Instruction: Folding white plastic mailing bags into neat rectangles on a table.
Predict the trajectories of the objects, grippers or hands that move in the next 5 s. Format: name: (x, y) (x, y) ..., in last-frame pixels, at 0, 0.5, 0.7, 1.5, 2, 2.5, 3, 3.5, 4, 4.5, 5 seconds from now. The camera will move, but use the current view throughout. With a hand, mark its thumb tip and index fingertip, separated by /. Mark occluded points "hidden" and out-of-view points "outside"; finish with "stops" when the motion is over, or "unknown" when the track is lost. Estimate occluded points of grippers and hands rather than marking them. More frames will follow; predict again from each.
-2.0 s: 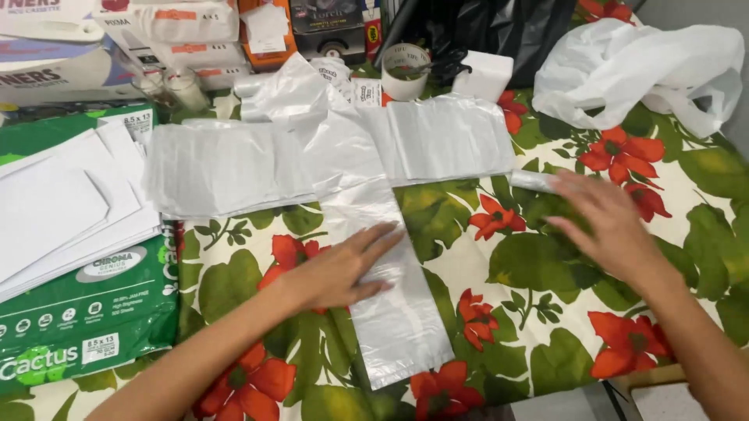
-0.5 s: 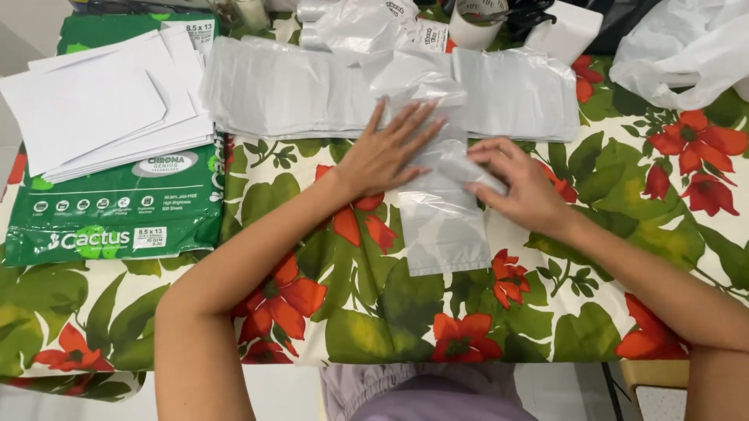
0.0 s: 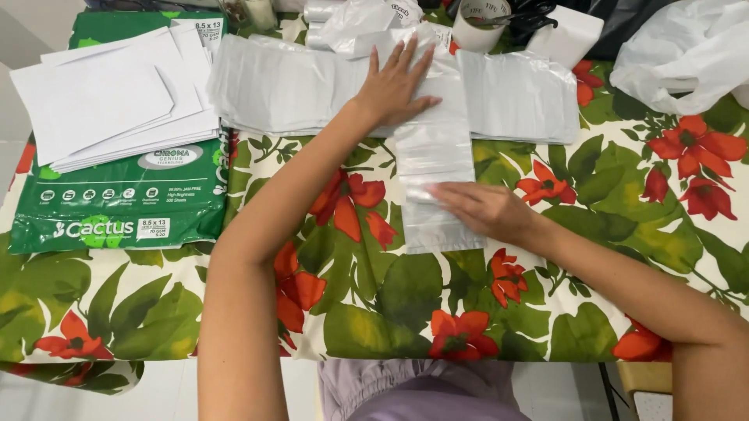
long translucent plastic bag strip: (431, 134) (435, 103) (434, 105) (430, 111) (433, 116) (435, 111) (433, 110) (431, 111) (430, 108) (434, 110) (437, 110)
small roll of plastic bags: (445, 194) (452, 182) (457, 168) (428, 174) (430, 178) (436, 179) (437, 179) (437, 176) (430, 175) (431, 180) (437, 182)
left hand: (441, 99)/(433, 48) (420, 32)/outside (453, 103)/(446, 112) (395, 177)/(411, 171) (388, 182)/(412, 176) (411, 209)/(424, 187) (418, 208)/(425, 184) (413, 185)/(424, 182) (404, 186)/(423, 179) (412, 199)/(425, 181) (416, 199)/(425, 185)
right hand: (458, 202)/(433, 197) (446, 199)/(446, 163) (454, 186)/(458, 150) (466, 182)/(444, 179) (478, 186)/(445, 186) (472, 207)/(443, 182) (459, 197)/(455, 188) (458, 181)/(461, 182) (446, 192)/(437, 189) (446, 193)/(442, 186) (459, 192)/(459, 184)

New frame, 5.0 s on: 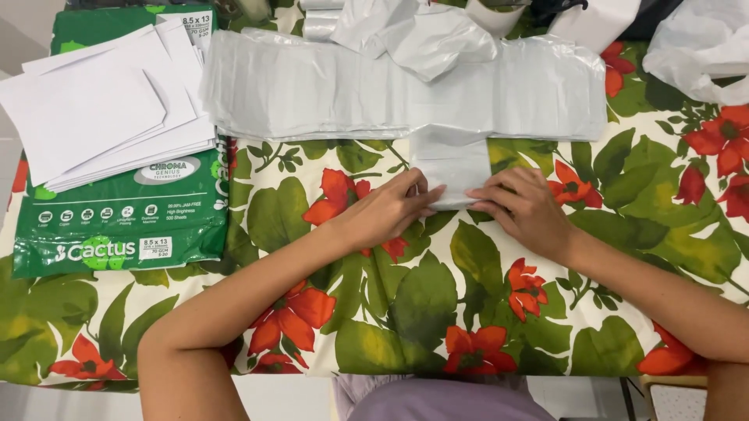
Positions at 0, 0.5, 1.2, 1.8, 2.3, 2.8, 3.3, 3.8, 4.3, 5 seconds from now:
long translucent plastic bag strip: (451, 115) (451, 112) (454, 106) (452, 101) (455, 104) (457, 104) (452, 104) (453, 97) (448, 96) (446, 97)
small roll of plastic bags: (452, 200) (454, 196) (452, 190) (455, 187) (458, 186) (457, 189) (456, 183) stops
left hand: (429, 213)/(439, 197) (424, 197)/(428, 192) (416, 185)/(435, 178) (429, 197)/(436, 188) (412, 192)/(440, 188) (428, 199)/(437, 191) (425, 193)/(445, 186) (427, 185)/(430, 176) (411, 176)/(428, 173) (421, 182)/(430, 174)
right hand: (475, 203)/(475, 194) (480, 194)/(485, 191) (478, 188)/(477, 184) (480, 190)/(475, 183) (478, 178)/(486, 170) (480, 197)/(481, 187) (481, 176)/(493, 168) (482, 182)/(484, 170) (479, 181)/(485, 176) (474, 177)/(482, 170)

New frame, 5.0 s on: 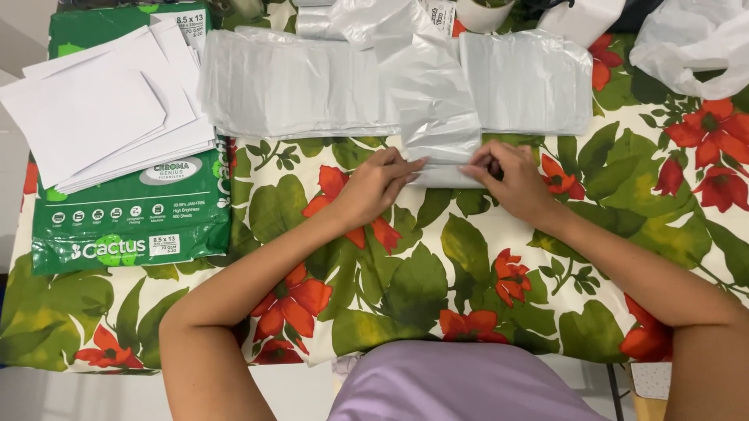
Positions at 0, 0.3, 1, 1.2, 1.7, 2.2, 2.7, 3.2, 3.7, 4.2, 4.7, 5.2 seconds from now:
long translucent plastic bag strip: (435, 96) (433, 96) (447, 110) (447, 101) (443, 104) (441, 104) (443, 97) (442, 95) (441, 99) (436, 88) stops
small roll of plastic bags: (445, 177) (441, 176) (441, 192) (442, 190) (442, 192) (445, 187) (449, 181) (447, 172) (448, 172) (446, 172) (448, 174) (449, 165)
left hand: (412, 178)/(421, 169) (404, 173)/(424, 164) (452, 86)/(448, 42) (436, 64)/(445, 32) (422, 205)/(425, 192) (411, 188)/(437, 185) (424, 191)/(435, 182) (416, 171)/(433, 163) (424, 183)/(432, 172) (404, 172)/(427, 168) (417, 196)/(429, 174) (412, 174)/(433, 154)
right hand: (463, 172)/(471, 165) (461, 179)/(466, 173) (456, 203)/(453, 191) (457, 201)/(454, 189) (463, 196)/(457, 186) (468, 179)/(474, 177) (466, 188)/(466, 173) (471, 165)/(473, 163) (465, 181)/(464, 167) (469, 172)/(471, 163) (469, 165)/(480, 154) (468, 169)/(478, 158)

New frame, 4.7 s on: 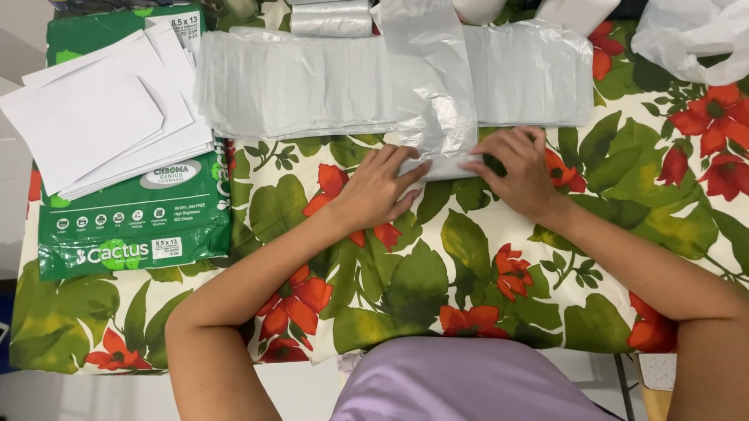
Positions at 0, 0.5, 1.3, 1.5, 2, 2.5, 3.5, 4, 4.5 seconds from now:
left hand: (414, 193)/(426, 171) (408, 171)/(428, 150) (424, 195)/(431, 169) (419, 182)/(426, 169) (411, 175)/(435, 169) (422, 185)/(432, 168) (419, 188)/(432, 164) (404, 167)/(428, 158) (416, 183)/(430, 160)
right hand: (465, 160)/(476, 149) (465, 165)/(475, 153) (464, 182)/(469, 167) (466, 177)/(469, 164) (467, 163)/(470, 159) (462, 179)/(468, 164) (467, 179)/(471, 163) (469, 157)/(472, 149) (468, 169)/(470, 154)

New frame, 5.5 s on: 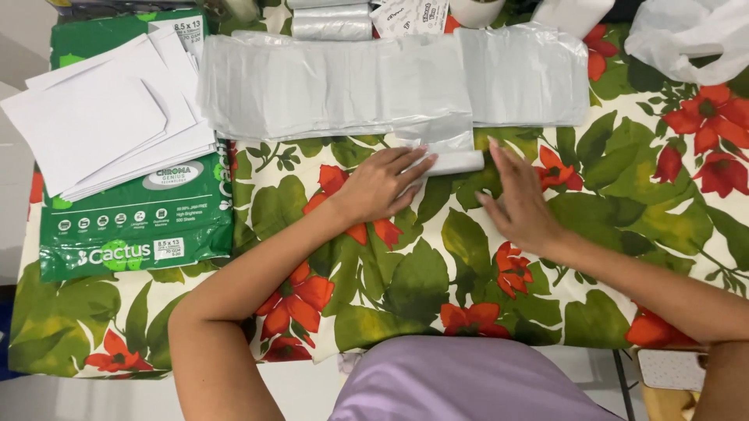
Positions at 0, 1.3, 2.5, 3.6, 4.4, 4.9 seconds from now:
long translucent plastic bag strip: (431, 101) (426, 110) (432, 106) (434, 114) (432, 119) (434, 122)
left hand: (418, 186)/(434, 162) (397, 156)/(422, 144) (411, 168)/(417, 157) (411, 166)/(426, 149) (413, 166)/(428, 151) (414, 177)/(429, 164)
right hand: (478, 190)/(486, 141) (467, 198)/(454, 160) (467, 162)/(467, 154) (466, 159)/(469, 156) (466, 165)/(468, 153) (468, 156)/(472, 148)

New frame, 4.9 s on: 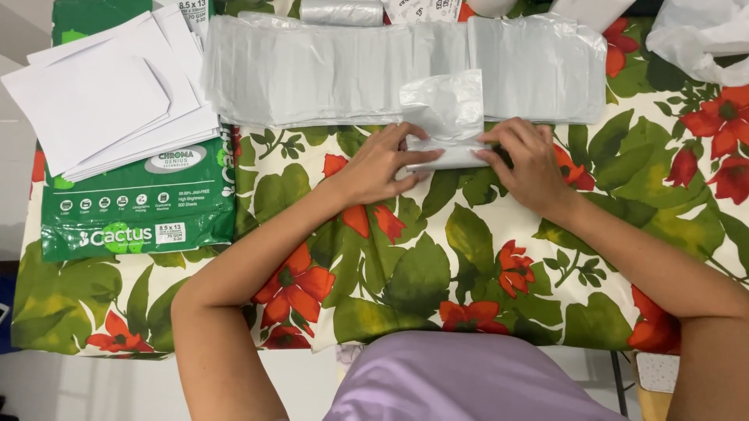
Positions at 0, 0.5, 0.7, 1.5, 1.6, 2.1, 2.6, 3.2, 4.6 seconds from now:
long translucent plastic bag strip: (444, 115) (444, 118) (444, 119) (444, 126) (444, 127) (442, 130) stops
left hand: (420, 171)/(436, 158) (421, 159)/(431, 150) (412, 155)/(435, 151) (405, 155)/(436, 147) (407, 157)/(433, 155) (422, 179)/(438, 152) (423, 180)/(440, 149) (402, 176)/(431, 145) (417, 176)/(429, 152)
right hand: (477, 152)/(481, 144) (472, 157)/(471, 143) (470, 154)/(472, 141) (475, 154)/(474, 143) (474, 152)/(474, 145) (479, 166)/(487, 133) (452, 202)/(485, 131) (468, 180)/(458, 144) (472, 165)/(471, 153)

